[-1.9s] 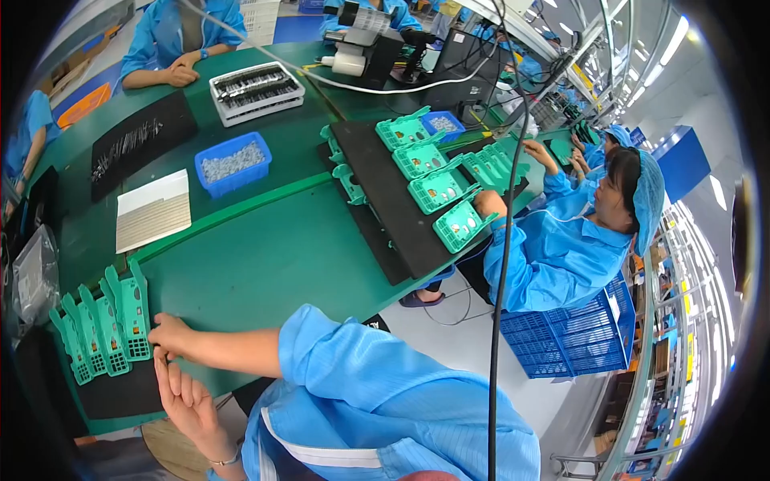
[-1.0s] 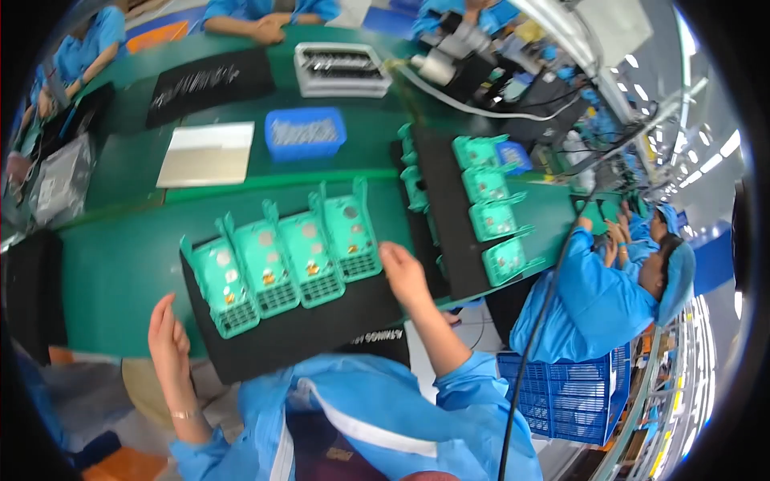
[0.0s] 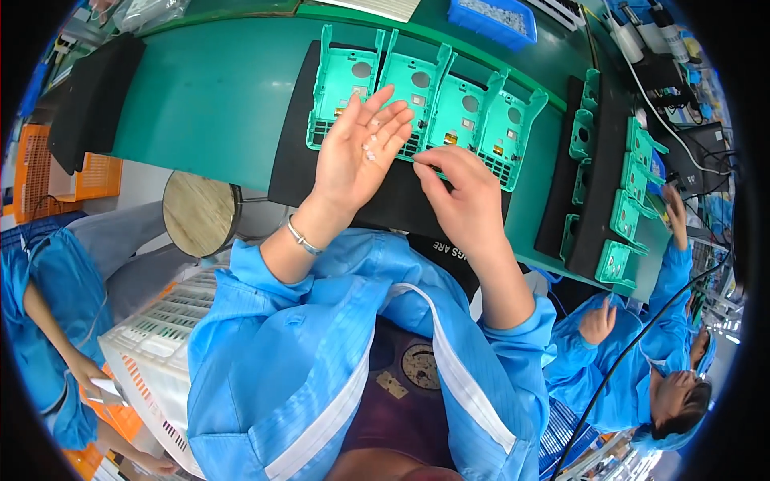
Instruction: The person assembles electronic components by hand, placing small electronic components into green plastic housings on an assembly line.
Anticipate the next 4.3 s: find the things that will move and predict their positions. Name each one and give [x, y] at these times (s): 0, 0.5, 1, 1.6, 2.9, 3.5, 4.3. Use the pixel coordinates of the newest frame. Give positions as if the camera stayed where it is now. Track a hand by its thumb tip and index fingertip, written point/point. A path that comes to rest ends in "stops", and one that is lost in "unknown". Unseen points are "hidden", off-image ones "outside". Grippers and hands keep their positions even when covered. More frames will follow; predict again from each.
few small translucent components: [369, 148] [397, 171] [392, 174] [385, 170] [395, 173] [382, 162] [363, 158]
left hand: [350, 97]/[392, 92] [379, 114]/[429, 114] [392, 122]/[428, 123] [382, 118]/[418, 118] [383, 115]/[421, 104] [375, 114]/[404, 102] [356, 112]/[384, 98]
right hand: [423, 171]/[426, 163] [424, 152]/[422, 142] [501, 126]/[500, 130] [493, 128]/[497, 130] [414, 162]/[411, 156] [439, 137]/[440, 133] [449, 109]/[456, 114]

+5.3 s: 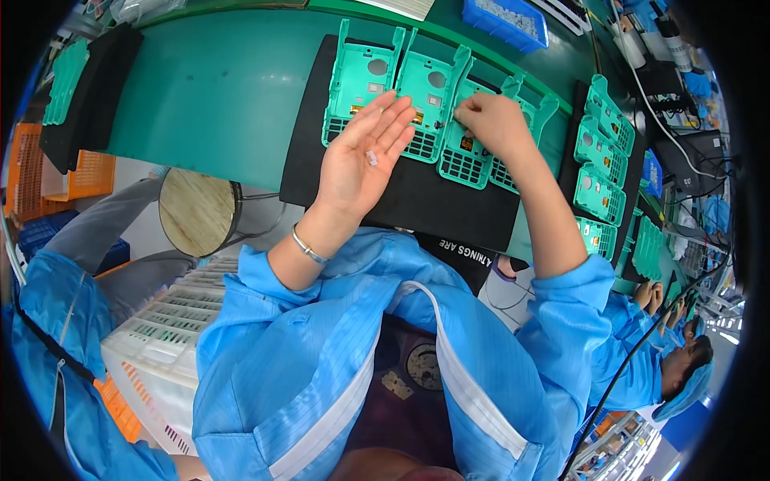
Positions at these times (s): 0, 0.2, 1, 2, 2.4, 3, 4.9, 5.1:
few small translucent components: [372, 158] [371, 157] [373, 155] [357, 150] [335, 148] [333, 147] [302, 142] [300, 143]
left hand: [372, 112]/[391, 96] [369, 110]/[390, 95] [360, 101]/[388, 83] [341, 98]/[368, 76] [320, 101]/[339, 76] [316, 99]/[338, 76] [277, 107]/[295, 85] [277, 107]/[295, 86]
right hand: [462, 115]/[463, 116] [469, 136]/[457, 116] [385, 147]/[390, 145] [387, 132]/[389, 128] [410, 85]/[414, 91] [407, 85]/[412, 91] [352, 74]/[357, 77] [352, 79]/[358, 80]

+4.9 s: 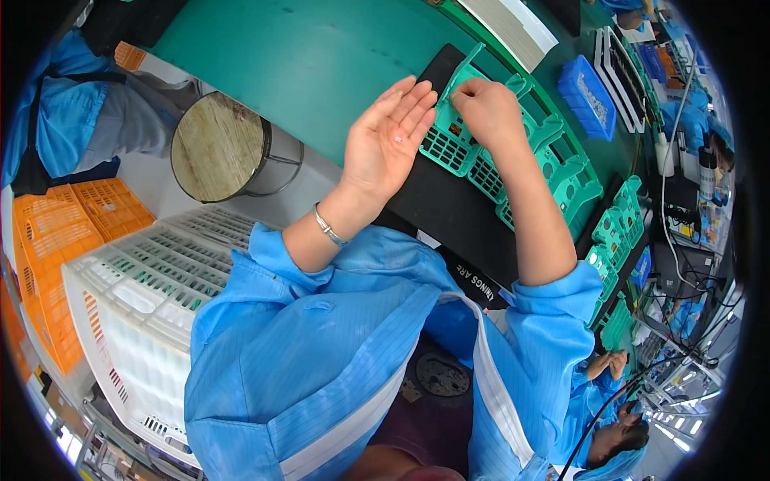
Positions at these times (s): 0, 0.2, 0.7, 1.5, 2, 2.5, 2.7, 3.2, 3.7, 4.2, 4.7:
black foam tray with four green housings: [484, 178] [484, 178] [484, 178] [485, 168] [477, 189] [585, 206] [617, 243] [611, 271] [616, 263] stops
left hand: [393, 95]/[412, 81] [393, 95]/[411, 82] [397, 98]/[409, 86] [376, 115]/[374, 103] [356, 107]/[360, 117] [503, 110]/[522, 130] [549, 171]/[558, 182] [660, 363]/[635, 388] unknown
right hand: [460, 96]/[459, 99] [457, 99]/[458, 101] [460, 104]/[459, 99] [541, 205]/[557, 189] [548, 238]/[544, 218] [594, 300]/[600, 287] [603, 322]/[609, 313] [592, 335]/[585, 322] [565, 315]/[578, 303] [549, 216]/[551, 200] [602, 138]/[601, 131]

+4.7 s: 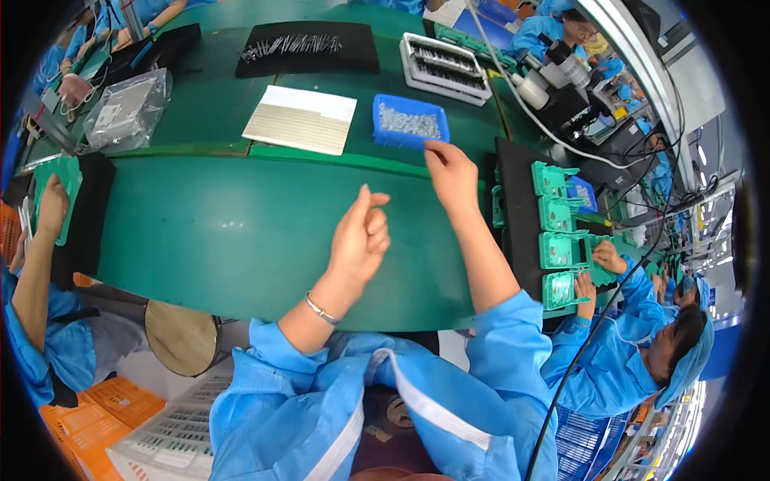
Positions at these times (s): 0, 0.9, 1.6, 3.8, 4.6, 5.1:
black foam tray with four green housings: [64, 207] [64, 207] [64, 207] [64, 207] [215, 238] [330, 250]
handful of small translucent components: hidden [406, 125] [426, 126] hidden [272, 306] [324, 288]
left hand: [365, 193]/[387, 204] [351, 199]/[363, 201] [347, 196]/[358, 196] [363, 222]/[374, 212] [246, 281]/[277, 265] [298, 260]/[334, 245]
right hand: [430, 156]/[428, 148] [408, 131]/[414, 124] [426, 118]/[425, 115] [408, 251]/[402, 240] [294, 219]/[297, 214] [438, 250]/[437, 238]

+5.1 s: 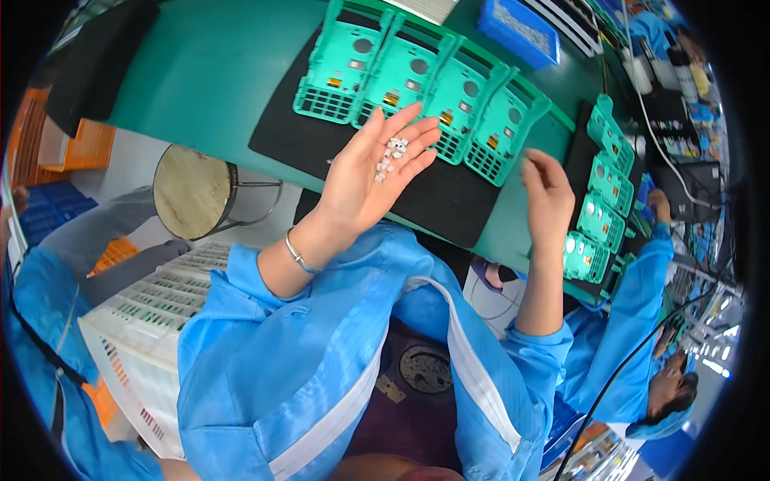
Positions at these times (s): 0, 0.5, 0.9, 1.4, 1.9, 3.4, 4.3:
handful of small translucent components: [391, 156] [433, 176] [437, 176] [434, 175] [444, 181] [413, 174] hidden
left hand: [372, 110]/[418, 111] [431, 131]/[466, 136] [435, 134]/[468, 138] [437, 135]/[465, 139] [450, 145]/[474, 147] [425, 145]/[445, 144] [417, 128]/[425, 124]
right hand: [527, 167]/[528, 154] [463, 175]/[460, 163] [468, 177]/[469, 170] [479, 175]/[478, 164] [476, 177]/[470, 170] [495, 116]/[497, 124] [501, 138]/[495, 117]

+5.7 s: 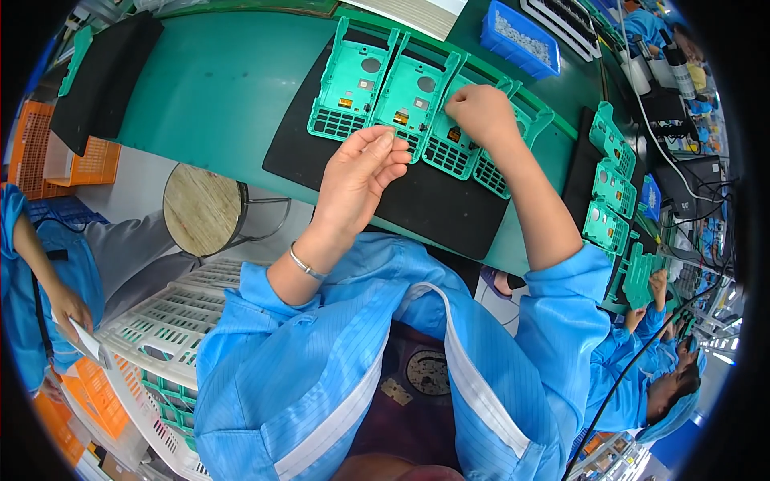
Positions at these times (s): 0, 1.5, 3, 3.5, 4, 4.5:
left hand: [382, 134]/[393, 134] [361, 130]/[371, 124] [324, 128]/[345, 119] [322, 129]/[333, 122] [319, 128]/[327, 121] [323, 126]/[336, 123]
right hand: [451, 109]/[452, 107] [404, 139]/[403, 132] [399, 85]/[415, 96] [398, 88]/[406, 90] [411, 109]/[397, 95] [351, 125]/[354, 122]

